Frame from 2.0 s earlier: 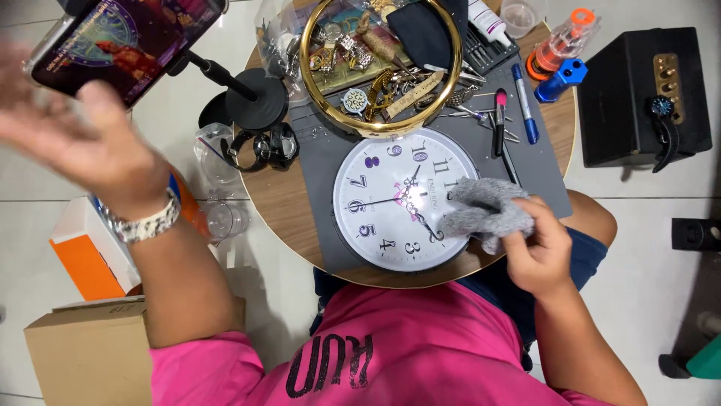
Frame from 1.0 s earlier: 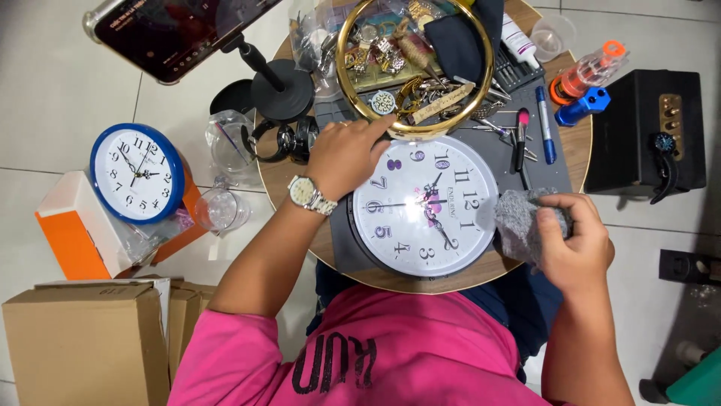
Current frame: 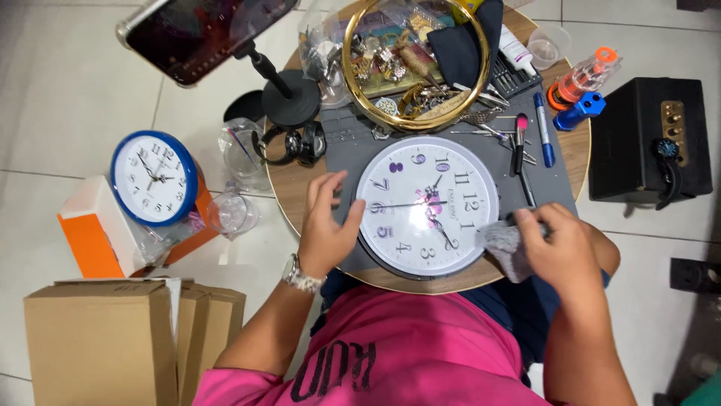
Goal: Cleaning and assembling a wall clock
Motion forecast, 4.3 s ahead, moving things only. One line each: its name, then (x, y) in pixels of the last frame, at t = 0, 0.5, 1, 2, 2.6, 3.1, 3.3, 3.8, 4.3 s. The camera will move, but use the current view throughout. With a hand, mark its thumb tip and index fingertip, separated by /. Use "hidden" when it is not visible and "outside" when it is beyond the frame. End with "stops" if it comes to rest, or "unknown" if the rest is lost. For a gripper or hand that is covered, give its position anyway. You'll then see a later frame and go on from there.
white-faced wall clock with black back: (426, 205) (426, 205) (426, 205) (429, 218) (407, 245) (461, 213) (521, 177) (471, 184) (464, 185)
round clear glass cover: (426, 205) (426, 205) (426, 205) (429, 218) (401, 257) (375, 294) (350, 292) (313, 266) (333, 246)
gray cleaning cloth: (509, 245) (507, 243) (506, 244) (505, 276) (463, 324) (521, 302) (602, 261) (524, 245) (500, 257)
right hand: (521, 214)/(531, 233) (529, 213)/(524, 227) (528, 215)/(523, 229) (512, 226)/(507, 232) (466, 329)/(468, 324) (547, 250)/(544, 235) (632, 194)/(635, 210) (557, 214)/(557, 213) (557, 272)/(559, 266)

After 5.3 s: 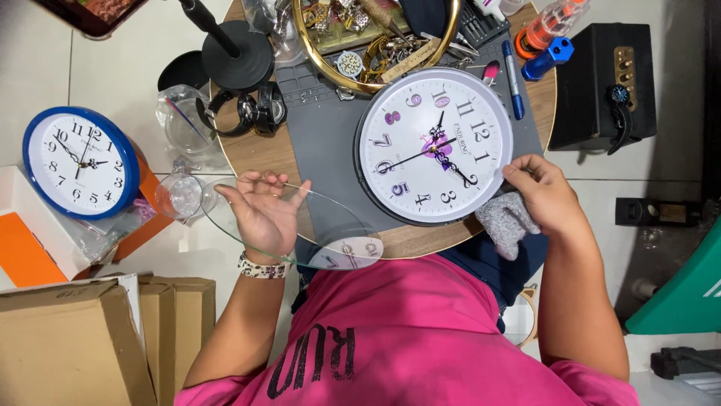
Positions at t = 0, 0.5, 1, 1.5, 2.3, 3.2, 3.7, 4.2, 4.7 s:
white-faced wall clock with black back: (435, 144) (454, 82) (391, 23) (409, 26) stops
round clear glass cover: (293, 223) (286, 222) (307, 220) (372, 194) (380, 180) (413, 171) (412, 168) (436, 160) (440, 170)
gray cleaning cloth: (507, 220) (531, 159) (453, 93) (540, 153) (419, 191) (480, 166) (448, 163) (445, 145) (413, 154)
left hand: (217, 190)/(255, 179) (215, 191)/(255, 181) (228, 195)/(260, 184) (296, 183)/(314, 180) (368, 232)/(364, 179) (416, 189)/(414, 138) (391, 167)/(401, 155) (393, 165)/(395, 161) (410, 165)/(402, 168)
right hand: (505, 171)/(508, 173) (542, 102)/(547, 97) (470, 32)/(472, 38) (602, 144)/(598, 152) (426, 208)/(432, 173) (545, 85)/(518, 115) (466, 173)/(471, 153) (502, 168)/(527, 130) (423, 186)/(413, 158)

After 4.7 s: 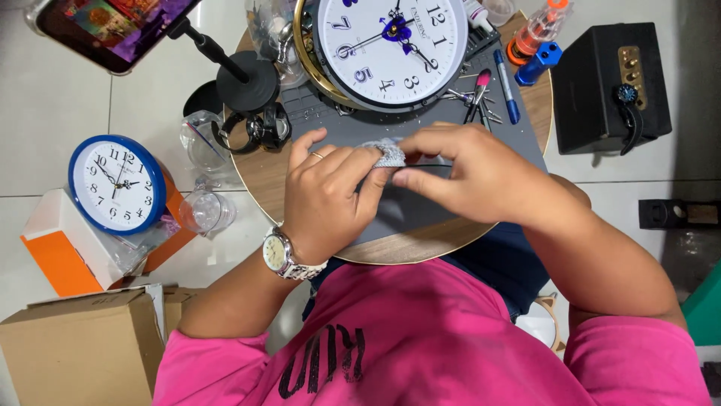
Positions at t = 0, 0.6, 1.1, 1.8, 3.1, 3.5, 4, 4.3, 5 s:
round clear glass cover: (415, 166) (417, 160) (399, 162) (376, 181) (425, 165) (421, 168) (408, 162) (410, 164) hidden
gray cleaning cloth: (388, 152) (453, 158) (418, 167) (360, 171) (440, 159) (427, 159) (414, 153) stops
left hand: (384, 163)/(379, 166) (386, 159)/(372, 173) (369, 156)/(363, 163) (338, 198)/(329, 132) (415, 173)/(410, 161) (402, 174)/(384, 163) (378, 168)/(375, 154) (389, 174)/(393, 163) (383, 172)/(383, 171)
right hand: (398, 181)/(390, 157) (499, 135)/(492, 110) (457, 168)/(449, 160) (400, 181)/(404, 164) (450, 167)/(444, 157) (441, 166)/(445, 156) (442, 158)/(434, 145) (427, 164)/(425, 156) (438, 167)/(437, 167)

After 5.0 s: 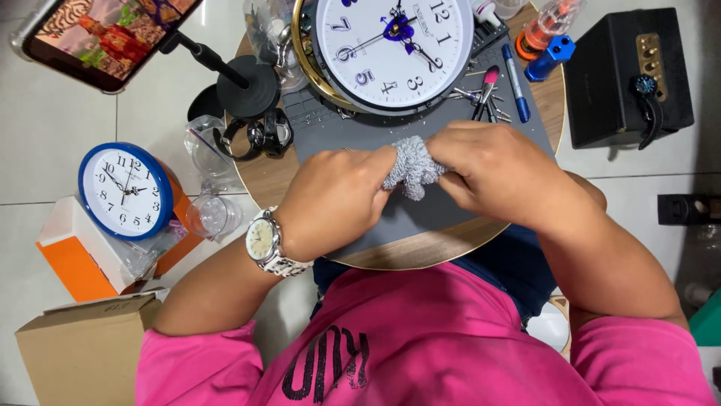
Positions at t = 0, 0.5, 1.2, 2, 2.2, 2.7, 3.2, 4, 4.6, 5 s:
gray cleaning cloth: (412, 166) (405, 171) (410, 165) (415, 165) (413, 156) (418, 154) (420, 157) (432, 154) (428, 149) (415, 151)
left hand: (383, 183)/(383, 181) (372, 188)/(367, 185) (362, 183)/(376, 177) (377, 180)/(395, 167) (357, 175)/(377, 162) (376, 168)/(395, 155) (385, 169)/(399, 161) (381, 171)/(394, 157) (382, 162)/(399, 146) (372, 164)/(380, 155)
right hand: (440, 175)/(439, 175) (431, 176)/(430, 172) (448, 169)/(443, 164) (449, 172)/(443, 169) (461, 164)/(454, 157) (456, 163)/(452, 156) (451, 168)/(446, 162) (465, 159)/(464, 155) (463, 156)/(453, 142) (453, 155)/(451, 148)

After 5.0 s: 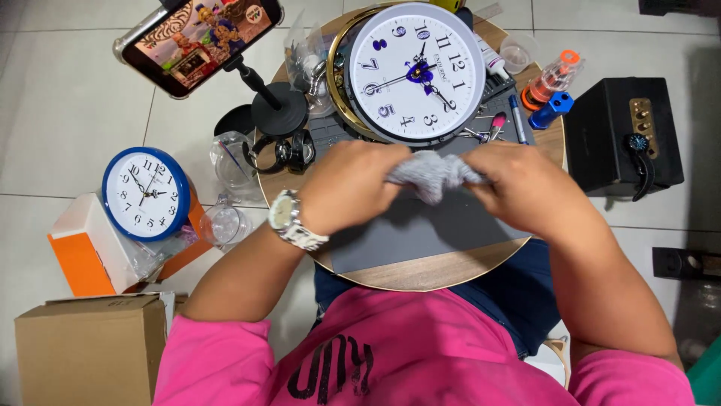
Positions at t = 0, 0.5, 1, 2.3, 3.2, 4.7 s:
round clear glass cover: hidden (432, 188) hidden hidden hidden (382, 233)
gray cleaning cloth: (433, 174) (436, 180) (443, 169) (439, 181) (444, 170) (396, 250)
left hand: (393, 182)/(401, 174) (370, 187)/(389, 170) (387, 181)/(405, 166) (406, 187)/(424, 169) (402, 173)/(417, 161) (355, 282)/(384, 257)
right hand: (466, 181)/(465, 174) (489, 190)/(479, 178) (487, 177)/(481, 165) (462, 193)/(455, 178) (469, 186)/(452, 170) (414, 264)/(391, 249)

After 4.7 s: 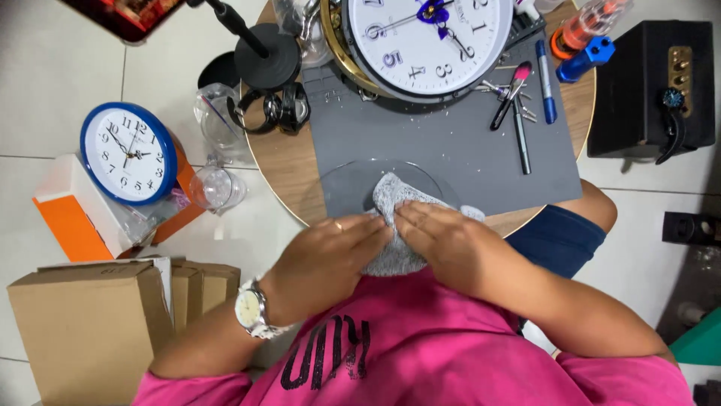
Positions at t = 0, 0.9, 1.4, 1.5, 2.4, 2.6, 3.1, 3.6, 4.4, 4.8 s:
gray cleaning cloth: (401, 223) (391, 239) (390, 211) (389, 210) (360, 205) (389, 200) (361, 238) (357, 204) (368, 240) (368, 200)
left hand: (356, 257)/(388, 231) (369, 284)/(381, 242) (377, 239)/(377, 207) (355, 223)/(358, 196) (308, 217)/(304, 193) (312, 215)/(304, 194) stops
right hand: (420, 239)/(395, 222) (397, 291)/(387, 229) (383, 242)/(385, 198) (380, 243)/(384, 195) (326, 216)/(331, 172) (368, 202)/(391, 160) (336, 264)/(323, 220) (324, 218)/(336, 164) (349, 267)/(339, 222) (345, 210)/(362, 161)

